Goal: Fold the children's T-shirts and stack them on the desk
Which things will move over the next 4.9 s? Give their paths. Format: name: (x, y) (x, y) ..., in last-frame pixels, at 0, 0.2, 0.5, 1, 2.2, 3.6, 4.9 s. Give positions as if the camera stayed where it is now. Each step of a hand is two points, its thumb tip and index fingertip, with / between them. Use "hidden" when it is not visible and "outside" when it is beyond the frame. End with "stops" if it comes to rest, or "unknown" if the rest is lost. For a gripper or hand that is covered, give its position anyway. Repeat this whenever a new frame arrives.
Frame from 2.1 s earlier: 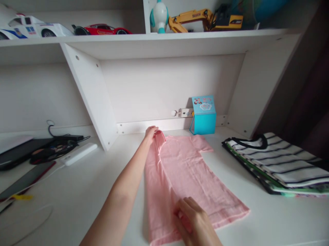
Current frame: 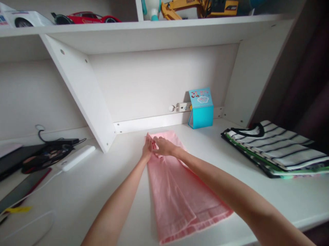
pink T-shirt with lettering: (177, 184) (180, 184) (178, 184) (178, 185) (178, 185) hidden (180, 135)
right hand: (156, 149)/(155, 142) (178, 164)/(177, 155) (210, 198)/(211, 195) (185, 167)/(181, 155) (169, 141)/(169, 136) unknown

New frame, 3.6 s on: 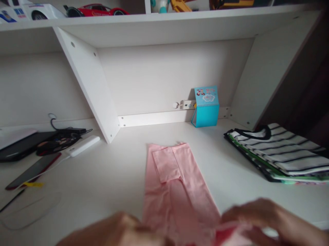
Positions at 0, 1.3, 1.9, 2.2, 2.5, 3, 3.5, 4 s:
pink T-shirt with lettering: hidden (178, 130) (175, 165) (193, 169) (197, 195) (203, 180) (208, 181) (296, 131)

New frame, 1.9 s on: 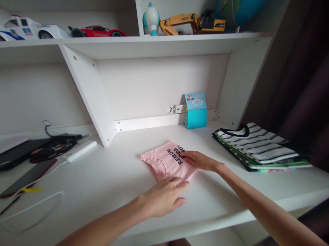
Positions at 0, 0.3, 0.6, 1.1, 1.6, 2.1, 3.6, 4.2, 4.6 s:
pink T-shirt with lettering: (169, 163) (183, 163) (188, 186) (193, 173) (196, 173) (261, 127) (259, 139) (255, 138) (210, 131)
stack of folded T-shirts: (257, 146) (257, 146) (257, 146) (257, 146) (257, 146) (257, 146) (257, 146) (257, 146) (224, 139)
left hand: (185, 198)/(192, 185) (158, 170)/(163, 166) (163, 169)/(165, 157) (167, 176)/(169, 171) (175, 172)/(177, 163) (238, 130)/(233, 114) (230, 138)/(217, 130) (157, 170)/(158, 159) (127, 179)/(126, 168)
right hand: (186, 158)/(180, 158) (188, 181)/(183, 183) (185, 172)/(183, 157) (205, 159)/(207, 159) (212, 166)/(204, 155) (281, 117)/(274, 110) unknown

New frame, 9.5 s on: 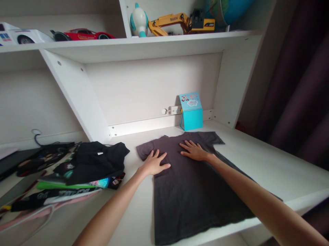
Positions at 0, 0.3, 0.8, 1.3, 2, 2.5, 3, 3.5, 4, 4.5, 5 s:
dark gray CHINA T-shirt: (193, 181) (193, 181) (193, 181) (191, 171) (202, 167) (190, 170) (186, 178) (190, 178) (184, 181) (182, 184) (179, 181)
left hand: (170, 165)/(166, 153) (162, 157)/(160, 150) (140, 146)/(137, 146) (139, 143)/(138, 143) unknown
right hand: (180, 152)/(180, 144) (175, 149)/(175, 141) (149, 225)/(144, 218) unknown

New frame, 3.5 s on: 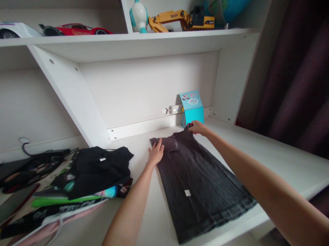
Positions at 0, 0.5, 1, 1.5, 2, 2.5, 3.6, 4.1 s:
dark gray CHINA T-shirt: (198, 178) (193, 181) (190, 185) (187, 182) (187, 182) (187, 182) hidden (176, 169)
right hand: (187, 130)/(188, 131) (185, 151)/(187, 149) (217, 184)/(220, 183) (180, 146)/(177, 141) (170, 140)/(171, 135) (174, 147)/(174, 140) unknown

